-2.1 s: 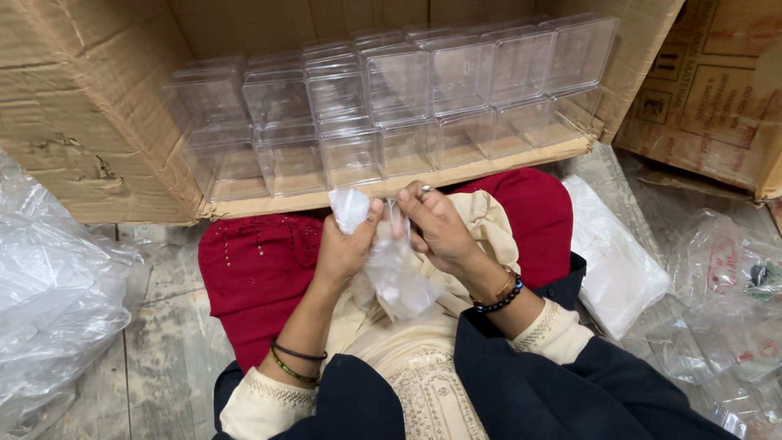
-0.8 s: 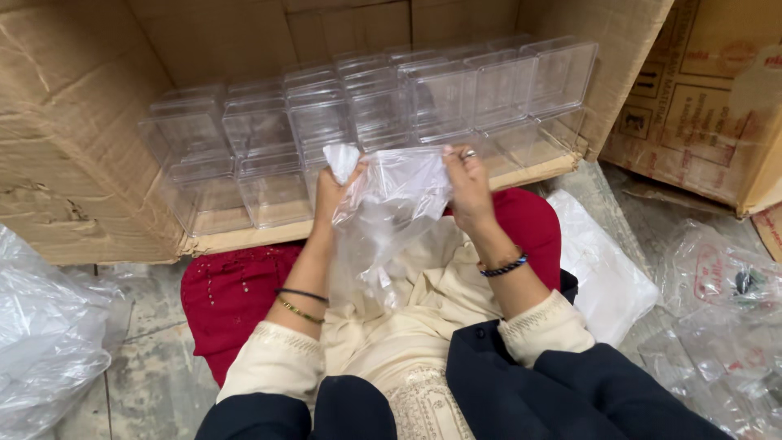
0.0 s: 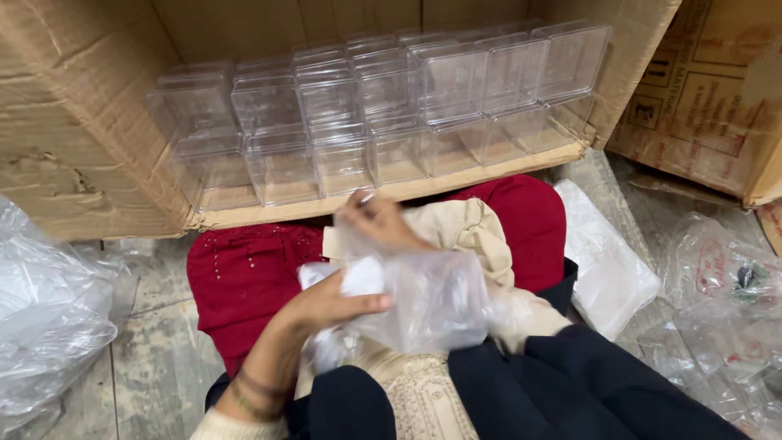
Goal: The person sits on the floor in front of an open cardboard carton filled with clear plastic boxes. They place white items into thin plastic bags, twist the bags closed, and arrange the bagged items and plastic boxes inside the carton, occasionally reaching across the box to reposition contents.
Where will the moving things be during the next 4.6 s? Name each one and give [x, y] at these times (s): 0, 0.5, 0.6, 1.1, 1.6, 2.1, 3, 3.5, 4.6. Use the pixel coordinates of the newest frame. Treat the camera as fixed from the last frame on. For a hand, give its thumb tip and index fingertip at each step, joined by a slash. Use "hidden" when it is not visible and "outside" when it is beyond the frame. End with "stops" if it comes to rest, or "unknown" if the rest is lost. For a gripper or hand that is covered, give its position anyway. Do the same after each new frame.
bunch of thin plastic bags: [348, 299] [160, 362] [166, 354] [266, 273] [349, 219] [373, 231] [396, 156] [416, 158] [96, 350]
clear plastic box: [434, 299] [99, 334] [105, 319] hidden hidden hidden hidden hidden hidden
clear plastic box: [455, 84] [455, 84] [455, 84] [455, 84] [455, 84] [455, 84] [438, 87] [466, 112] [135, 333]
left hand: [374, 304]/[374, 292] [76, 337]/[79, 335] [96, 329]/[97, 325] [248, 221]/[253, 194] [360, 170]/[354, 162] [385, 201]/[371, 188] [400, 88]/[397, 80] [416, 108]/[420, 103] [117, 311]/[95, 325]
right hand: [346, 213]/[347, 211] [400, 212]/[405, 216] [405, 208]/[411, 213] [348, 241]/[340, 206] [391, 226]/[407, 184] [425, 180]/[419, 191] [480, 69]/[478, 48] [508, 110]/[502, 109] [474, 88]/[526, 39]

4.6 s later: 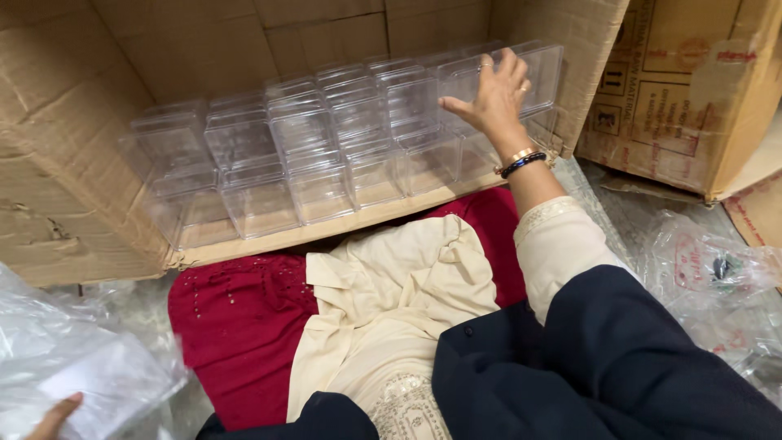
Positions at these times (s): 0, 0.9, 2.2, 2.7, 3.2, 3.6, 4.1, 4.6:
bunch of thin plastic bags: [79, 397] [305, 268] [369, 291] [380, 244] [363, 268] [373, 329] [93, 416] hidden
clear plastic box: [470, 92] [409, 182] [409, 182] [405, 179] [400, 223] [431, 312] [128, 392] hidden
left hand: [100, 355]/[77, 372] [322, 198]/[331, 184] [363, 252]/[372, 253] [369, 164]/[365, 167] [355, 207]/[368, 206] [374, 308]/[388, 283] [116, 404]/[81, 389] [129, 394]/[107, 378]
right hand: [444, 106]/[489, 58] [370, 264]/[378, 196] [421, 219]/[419, 242] [435, 154]/[436, 164] [453, 190]/[450, 200] [374, 233]/[377, 231] outside/[487, 432] [409, 308]/[384, 275]

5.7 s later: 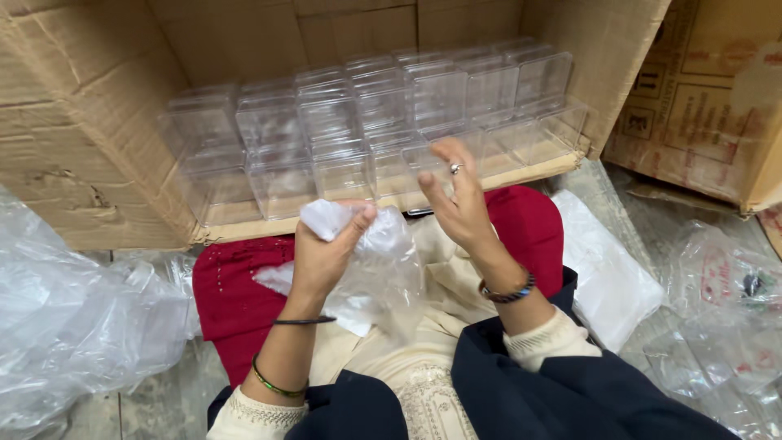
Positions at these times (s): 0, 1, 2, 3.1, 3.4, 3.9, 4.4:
bunch of thin plastic bags: [354, 257] [384, 272] [356, 270] outside outside [292, 311] [330, 264]
clear plastic box: [434, 175] [434, 177] [390, 227] [134, 389] stops
clear plastic box: [217, 193] [217, 193] [217, 193] [217, 193] [225, 198] [333, 191] [353, 194]
left hand: [373, 212]/[370, 205] [382, 242]/[390, 247] [354, 201]/[364, 205] [166, 401]/[187, 400] [165, 411]/[144, 434] [279, 258]/[281, 244] [341, 222]/[330, 233]
right hand: [418, 184]/[426, 153] [443, 214]/[444, 231] [442, 199]/[425, 192] [258, 139]/[262, 106] [249, 203]/[237, 152] [370, 192]/[368, 154] [390, 210]/[384, 203]

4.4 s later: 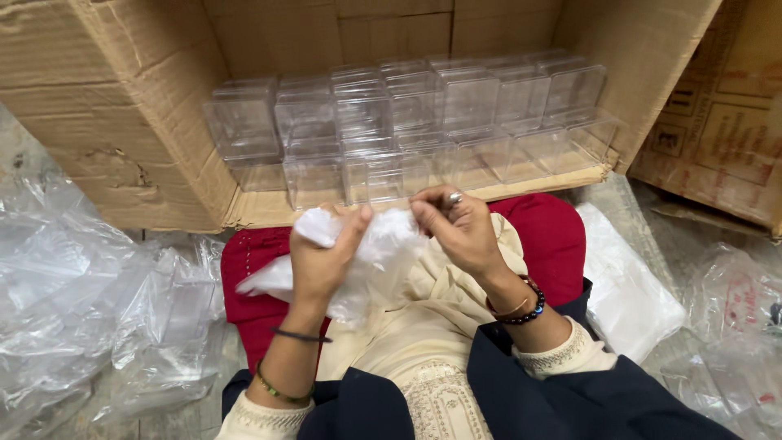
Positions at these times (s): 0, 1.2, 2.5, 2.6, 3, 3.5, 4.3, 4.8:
bunch of thin plastic bags: [354, 257] [382, 277] [343, 355] [310, 380] [169, 402] [301, 311] [371, 282] [374, 283]
clear plastic box: [375, 181] [375, 181] [401, 306] [394, 318] [108, 346] hidden hidden hidden
left hand: [369, 216]/[357, 226] [394, 232]/[392, 247] [345, 310]/[361, 317] [328, 336]/[346, 342] [114, 367]/[128, 381] [292, 256]/[308, 242] [384, 239]/[377, 227] [375, 234]/[371, 249]
right hand: [415, 209]/[410, 202] [429, 225]/[425, 234] [374, 226]/[367, 236] [345, 260]/[343, 267] [378, 268]/[379, 270] [371, 255]/[365, 236] [407, 236]/[401, 230] [406, 238]/[405, 237]

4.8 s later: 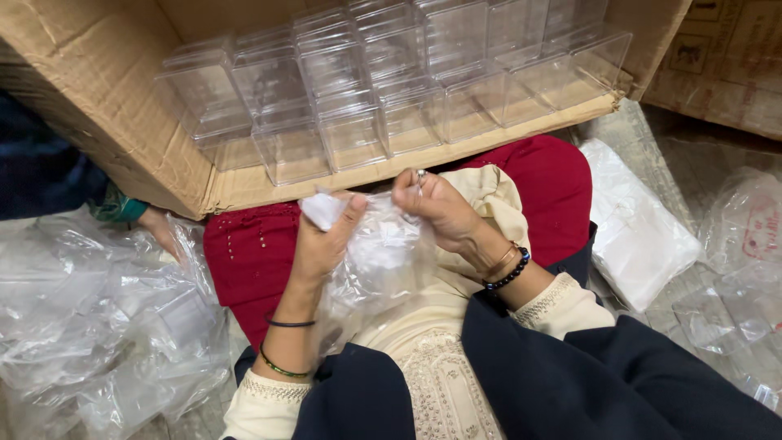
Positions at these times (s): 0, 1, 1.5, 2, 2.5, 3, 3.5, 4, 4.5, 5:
bunch of thin plastic bags: [367, 251] [297, 183] [357, 229] [371, 263] [366, 309] [339, 309] [253, 385] [116, 437] [331, 255] [363, 252]
clear plastic box: [291, 150] [285, 145] [361, 162] [363, 201] [417, 285] [338, 281] [211, 308] [169, 362] hidden hidden
left hand: [361, 200]/[360, 215] [251, 117]/[252, 116] [306, 154]/[319, 161] [320, 176]/[338, 182] [376, 269]/[386, 257] [300, 250]/[306, 258] [221, 358]/[214, 336] [122, 365]/[114, 374] [314, 189]/[309, 183] [359, 186]/[357, 208]
right hand: [395, 200]/[395, 199] [322, 129]/[322, 123] [401, 132]/[401, 139] [406, 163]/[403, 163] [349, 187]/[344, 185] [369, 293]/[330, 265] [247, 314]/[234, 287] [338, 246]/[333, 229] [369, 189]/[362, 180] [404, 178]/[401, 184]

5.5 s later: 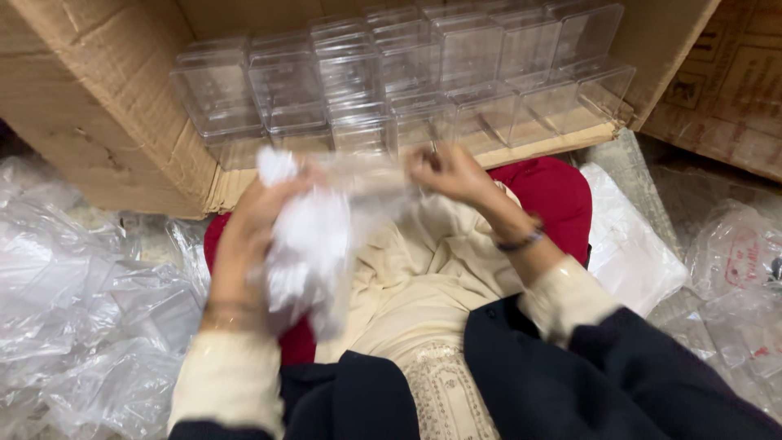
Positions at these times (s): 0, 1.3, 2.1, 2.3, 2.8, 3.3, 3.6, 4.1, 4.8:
bunch of thin plastic bags: [308, 238] [368, 319] [160, 341] [291, 288] [341, 268] [387, 203] [390, 208] [383, 256] [159, 348]
clear plastic box: [363, 141] [436, 289] hidden hidden hidden hidden hidden hidden hidden
clear plastic box: [423, 128] [423, 128] [423, 128] [423, 128] [423, 128] [429, 135] [418, 142] [435, 199] [106, 301]
left hand: [310, 192]/[313, 187] [388, 260]/[402, 250] [110, 295]/[117, 296] [226, 213]/[243, 196] [359, 199]/[359, 222] [374, 127]/[377, 126] [375, 117]/[383, 129] [405, 176]/[418, 183] [75, 315]/[108, 315]
right hand: [414, 171]/[409, 160] [375, 174]/[377, 181] [339, 219]/[341, 216] [307, 240]/[296, 219] [410, 187]/[406, 194] [458, 122]/[458, 115] [450, 117]/[450, 126] [467, 147]/[460, 151] [382, 210]/[390, 214]

